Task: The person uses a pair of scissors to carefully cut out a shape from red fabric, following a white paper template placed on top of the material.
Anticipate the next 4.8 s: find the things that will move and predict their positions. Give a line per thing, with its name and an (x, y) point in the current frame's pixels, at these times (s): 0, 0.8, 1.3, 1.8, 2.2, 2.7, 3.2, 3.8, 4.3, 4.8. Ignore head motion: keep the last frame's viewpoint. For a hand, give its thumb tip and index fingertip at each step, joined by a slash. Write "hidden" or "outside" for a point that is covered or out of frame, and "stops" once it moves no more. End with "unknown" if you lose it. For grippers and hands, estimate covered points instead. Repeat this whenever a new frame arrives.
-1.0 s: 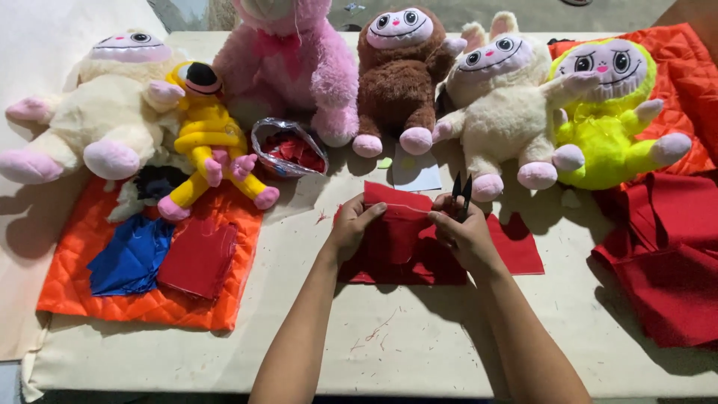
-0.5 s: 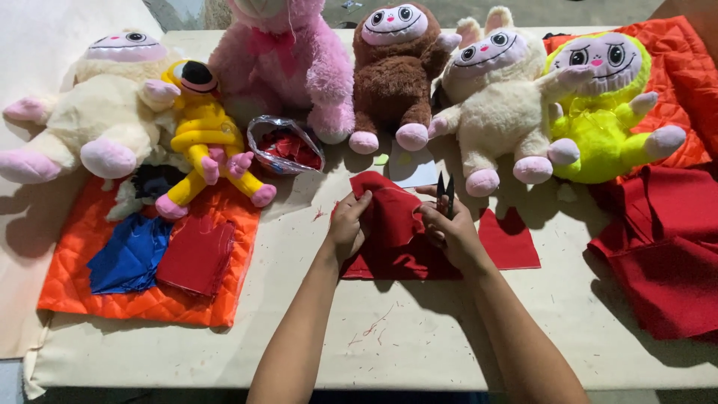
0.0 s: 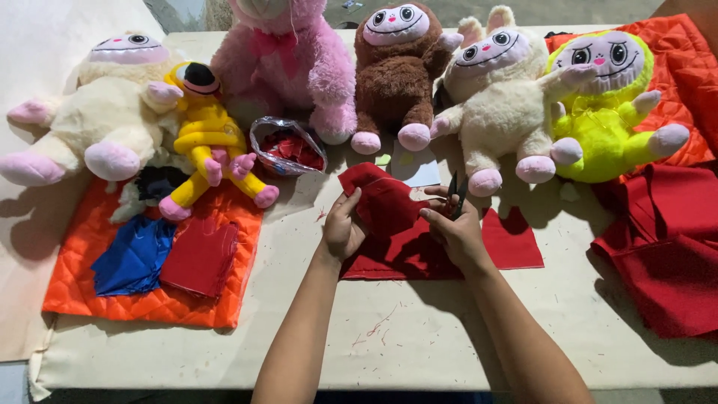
small black scissors: (455, 199) (446, 200) (461, 201) (440, 210) (445, 205) (405, 214) (408, 214) (415, 211) (453, 201) (448, 201)
small red fabric piece with chalk outline: (383, 201) (397, 233) (403, 183) (405, 191) (401, 208) (364, 192) (372, 196) (374, 194) (411, 197) (403, 205)
left hand: (360, 186)/(371, 177) (388, 214)/(394, 198) (358, 192)/(381, 172) (407, 202)/(367, 159) (393, 202)/(392, 185) (386, 200)/(365, 176) (399, 205)/(378, 178) (397, 203)/(374, 174) (395, 221)/(396, 191) (360, 194)/(356, 173)
right hand: (424, 211)/(429, 191) (416, 216)/(418, 208) (433, 203)/(440, 204) (408, 217)/(413, 212) (419, 207)/(418, 202) (413, 209)/(399, 230) (416, 207)/(408, 231) (421, 204)/(414, 230) (427, 191)/(433, 200) (422, 214)/(431, 216)

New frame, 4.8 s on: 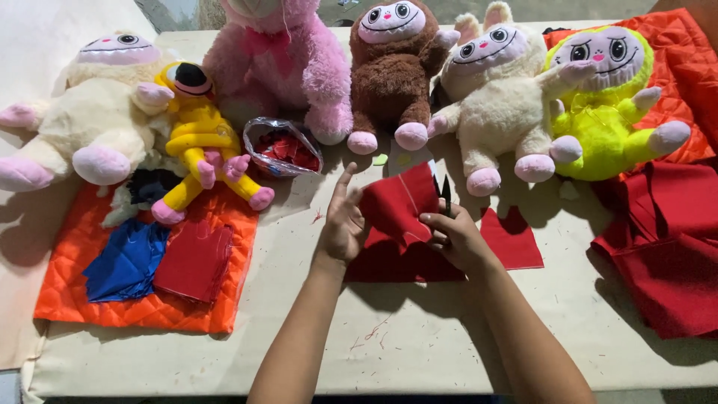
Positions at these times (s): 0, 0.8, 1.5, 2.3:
small black scissors: (447, 201) (429, 209) (451, 211) (448, 197)
small red fabric piece with chalk outline: (401, 205) (399, 226) (393, 221) (392, 213)
left hand: (356, 194)/(352, 173) (392, 208)/(386, 216) (380, 195)/(396, 200) (408, 230)/(401, 200)
right hand: (420, 215)/(429, 216) (402, 212)/(402, 222) (433, 196)/(422, 192) (417, 203)/(421, 200)

